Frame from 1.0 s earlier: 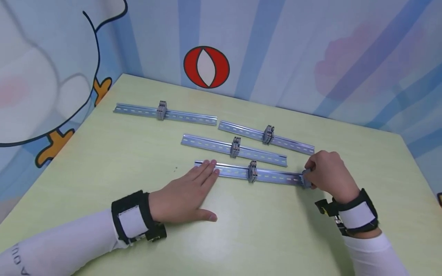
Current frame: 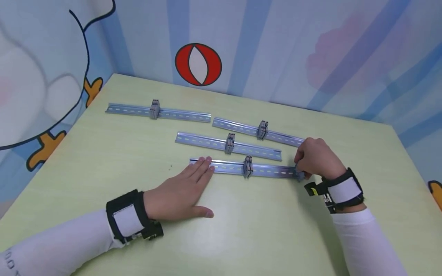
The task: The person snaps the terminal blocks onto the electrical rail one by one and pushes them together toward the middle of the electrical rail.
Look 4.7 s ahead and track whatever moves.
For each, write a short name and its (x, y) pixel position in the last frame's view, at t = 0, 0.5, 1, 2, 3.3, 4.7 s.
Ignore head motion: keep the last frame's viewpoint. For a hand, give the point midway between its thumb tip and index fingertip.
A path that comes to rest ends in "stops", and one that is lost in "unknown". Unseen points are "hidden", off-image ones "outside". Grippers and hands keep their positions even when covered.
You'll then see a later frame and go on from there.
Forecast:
gray terminal block: (300, 173) (300, 172) (300, 172) (297, 172) (277, 169) (253, 167)
right hand: (292, 165) (292, 164) (295, 166) (292, 166) (274, 164) (252, 161)

